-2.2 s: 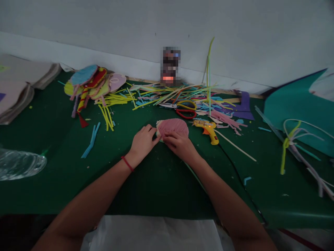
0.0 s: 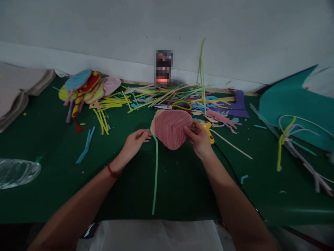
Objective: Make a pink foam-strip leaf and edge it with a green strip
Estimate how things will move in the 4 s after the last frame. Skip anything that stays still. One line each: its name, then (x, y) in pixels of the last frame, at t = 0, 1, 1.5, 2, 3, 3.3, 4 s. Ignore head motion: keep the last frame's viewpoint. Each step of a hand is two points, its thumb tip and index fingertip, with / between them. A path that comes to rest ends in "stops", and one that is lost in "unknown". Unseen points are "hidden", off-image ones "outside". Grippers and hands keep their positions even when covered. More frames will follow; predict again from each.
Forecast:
pink foam-strip leaf: (172, 129) (158, 112) (151, 116) (153, 118) stops
light green edging strip: (157, 171) (216, 136) (204, 135) (207, 132) (206, 129) (205, 130) (206, 133)
yellow hot glue gun: (207, 128) (202, 126) (206, 117) (188, 124) (188, 123) (189, 123) (192, 122)
left hand: (148, 131)/(151, 133) (154, 120)/(163, 121) (149, 123)/(163, 121) (150, 125)/(163, 123) stops
right hand: (184, 127)/(186, 122) (201, 129)/(205, 132) (195, 128)/(207, 119) (181, 136)/(191, 128) (184, 135)/(191, 129) (185, 134)/(192, 128) (188, 134)/(195, 128)

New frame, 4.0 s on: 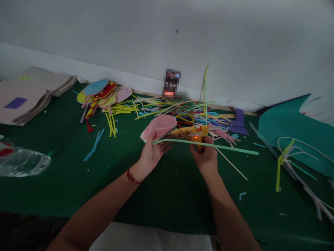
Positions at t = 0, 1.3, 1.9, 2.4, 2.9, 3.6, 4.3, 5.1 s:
pink foam-strip leaf: (159, 128) (159, 128) (160, 128) (160, 128) (161, 128) (165, 132) (156, 142) (156, 144)
light green edging strip: (206, 144) (207, 144) (208, 143) (207, 144) (208, 148) (199, 168) (171, 165) (172, 166)
yellow hot glue gun: (195, 133) (203, 131) (205, 131) (207, 130) (211, 131) (216, 133) (209, 141) (209, 141)
left hand: (156, 133)/(167, 133) (157, 133)/(169, 131) (157, 133)/(168, 131) (158, 133)/(168, 132) (158, 133)/(168, 132) (163, 137)/(171, 139) (154, 140)/(160, 152) (152, 162)/(153, 159)
right hand: (190, 144)/(196, 139) (196, 142)/(204, 139) (198, 141)/(207, 138) (202, 140)/(210, 137) unknown

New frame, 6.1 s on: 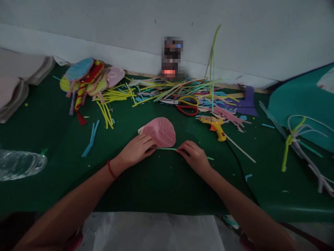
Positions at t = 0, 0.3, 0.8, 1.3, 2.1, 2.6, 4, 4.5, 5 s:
left hand: (155, 149)/(158, 146) (157, 149)/(159, 146) (157, 148)/(160, 146) (159, 148)/(160, 146) (161, 152)/(160, 147) (117, 124)/(122, 126) (162, 150)/(160, 146) (160, 147)/(160, 147) (159, 148)/(164, 144)

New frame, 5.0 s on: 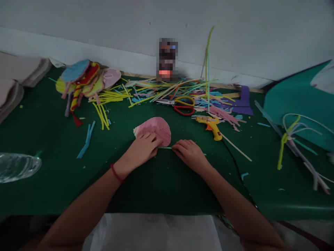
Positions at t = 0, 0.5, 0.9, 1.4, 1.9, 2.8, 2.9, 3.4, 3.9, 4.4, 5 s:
light green edging strip: (171, 148) (171, 145) (173, 145) (173, 145) (172, 142) (172, 141) (172, 141) (172, 139) (173, 142) (176, 143) (179, 143)
left hand: (155, 148)/(160, 144) (156, 148)/(160, 145) (155, 148)/(160, 145) (156, 148)/(160, 144) (156, 148)/(160, 144) (156, 148)/(160, 144) (156, 148)/(160, 144) (156, 148)/(160, 144) (157, 150)/(160, 144) (150, 105)/(150, 104) unknown
right hand: (174, 149)/(173, 150) (175, 145)/(171, 146) (178, 143)/(177, 144) (180, 144)/(176, 144) (179, 138)/(173, 141) (177, 138)/(171, 141) (176, 138)/(171, 140) (175, 139)/(170, 141) (176, 140)/(171, 141) (180, 138)/(175, 139) (180, 139)/(176, 139)

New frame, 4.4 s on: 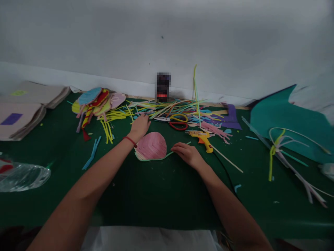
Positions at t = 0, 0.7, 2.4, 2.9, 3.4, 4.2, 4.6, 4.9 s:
light green strip: hidden hidden (108, 99) (126, 110) (156, 135) (160, 130) stops
right hand: (174, 151)/(170, 151) (175, 151)/(171, 152) (169, 102)/(169, 103) (158, 105)/(155, 101) (174, 138)/(168, 130) (179, 154)/(175, 152) stops

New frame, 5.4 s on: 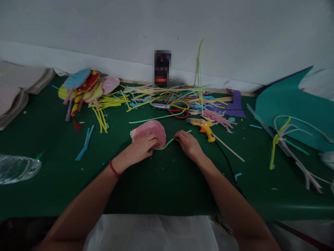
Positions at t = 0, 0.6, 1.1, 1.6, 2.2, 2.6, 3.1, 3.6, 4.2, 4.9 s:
pink foam-strip leaf: (149, 134) (149, 134) (149, 134) (152, 135) (161, 134) stops
light green edging strip: (169, 143) (167, 137) (167, 136) (168, 137) (162, 150) (161, 151) (161, 150) (161, 150) (162, 150) (166, 148)
left hand: (151, 149)/(160, 147) (151, 149)/(161, 147) (151, 149)/(160, 147) (150, 149)/(160, 147) (147, 141)/(152, 136) (145, 141)/(151, 137) (148, 141)/(151, 138) (147, 139)/(151, 138) (148, 140)/(152, 139) (162, 151)/(163, 148)
right hand: (177, 138)/(174, 140) (170, 133)/(168, 136) (170, 134)/(164, 132) (169, 137)/(165, 135) (170, 145)/(168, 144) stops

